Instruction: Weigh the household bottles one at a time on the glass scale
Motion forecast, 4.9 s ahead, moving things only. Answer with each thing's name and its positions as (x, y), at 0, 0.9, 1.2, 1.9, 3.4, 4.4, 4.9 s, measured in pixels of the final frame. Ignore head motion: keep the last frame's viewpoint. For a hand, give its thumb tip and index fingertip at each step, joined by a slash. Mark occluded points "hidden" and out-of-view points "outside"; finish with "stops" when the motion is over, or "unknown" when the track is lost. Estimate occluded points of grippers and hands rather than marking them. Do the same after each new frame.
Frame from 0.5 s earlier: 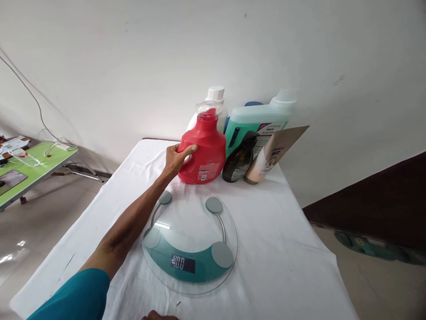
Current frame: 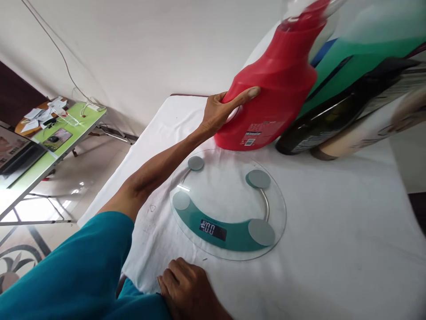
red detergent jug: (270, 98) (256, 100) stops
beige conditioner tube: (376, 126) (376, 126) (376, 126) (376, 126) (331, 172) (228, 180) (228, 180)
left hand: (245, 82)/(229, 112) (179, 141)/(187, 146) (192, 144)/(200, 147) (227, 142)/(217, 135) (197, 148)/(205, 150) (192, 148)/(199, 150) (186, 152)/(192, 154)
right hand: (165, 275)/(168, 290) (256, 255)/(263, 278) (312, 212)/(313, 238) (340, 165)/(354, 172) (242, 186)/(285, 173) (214, 223)/(241, 222) (149, 259)/(159, 269)

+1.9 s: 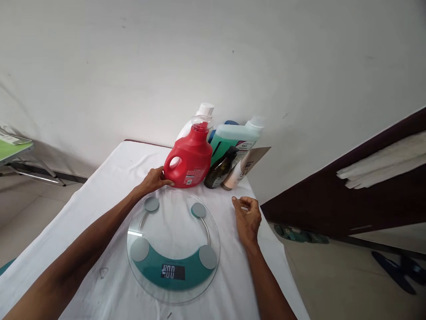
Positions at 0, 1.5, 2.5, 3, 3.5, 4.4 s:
beige conditioner tube: (245, 166) (224, 207) (181, 219) stops
left hand: (176, 183)/(168, 178) (154, 190)/(160, 191) (150, 191)/(155, 192) (144, 195)/(150, 195) stops
right hand: (234, 196)/(240, 200) (190, 221)/(211, 207) (175, 261)/(193, 252) outside outside outside

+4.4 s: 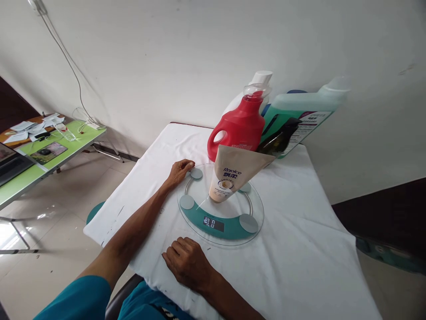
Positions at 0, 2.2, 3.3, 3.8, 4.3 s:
beige conditioner tube: (232, 173) (222, 165) (193, 109) stops
left hand: (194, 163)/(195, 166) (235, 190)/(230, 180) (200, 120)/(195, 117) (197, 130)/(192, 125) (194, 138)/(186, 134)

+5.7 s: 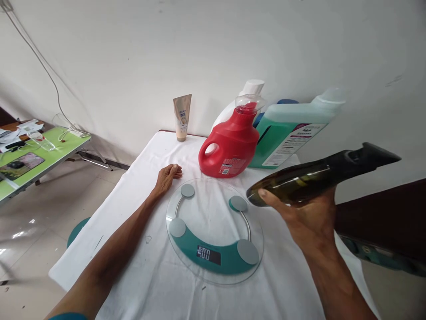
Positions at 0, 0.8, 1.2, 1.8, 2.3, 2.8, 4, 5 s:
dark green pump bottle: (306, 181) (225, 200) (221, 204) stops
left hand: (177, 163)/(181, 170) (177, 165)/(181, 172) (183, 174)/(183, 177) (178, 184)/(181, 184) (178, 185)/(180, 185) (178, 185)/(180, 186) (178, 190)/(176, 187) (178, 189)/(178, 186)
right hand: (258, 187)/(294, 173) (199, 209)/(229, 197) (225, 221)/(255, 210) (230, 283)/(242, 318) (218, 296)/outside (216, 296)/outside (217, 299)/outside (178, 303)/outside

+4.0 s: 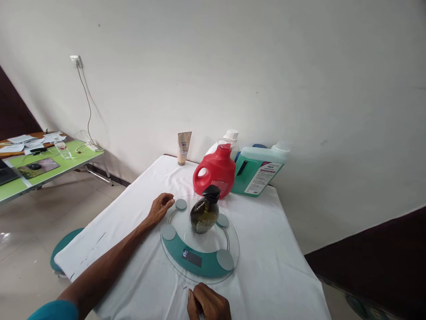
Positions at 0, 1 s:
right hand: (195, 288)/(196, 313) (163, 289)/(163, 310)

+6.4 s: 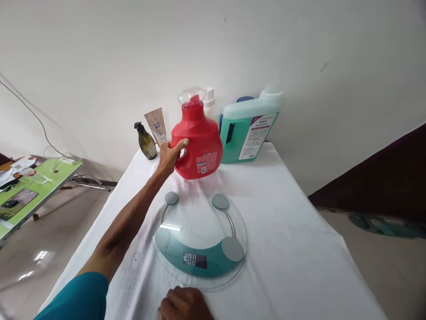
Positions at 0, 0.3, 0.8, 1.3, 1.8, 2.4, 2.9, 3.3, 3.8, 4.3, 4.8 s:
red detergent jug: (197, 145) (183, 145) (195, 193) (193, 189) (196, 188) stops
left hand: (187, 137)/(175, 151) (157, 140)/(150, 160) (170, 204)/(159, 206) (172, 200)/(160, 204) (153, 190)/(160, 193) (138, 188)/(148, 198) (143, 188)/(149, 198) (145, 188)/(150, 197) stops

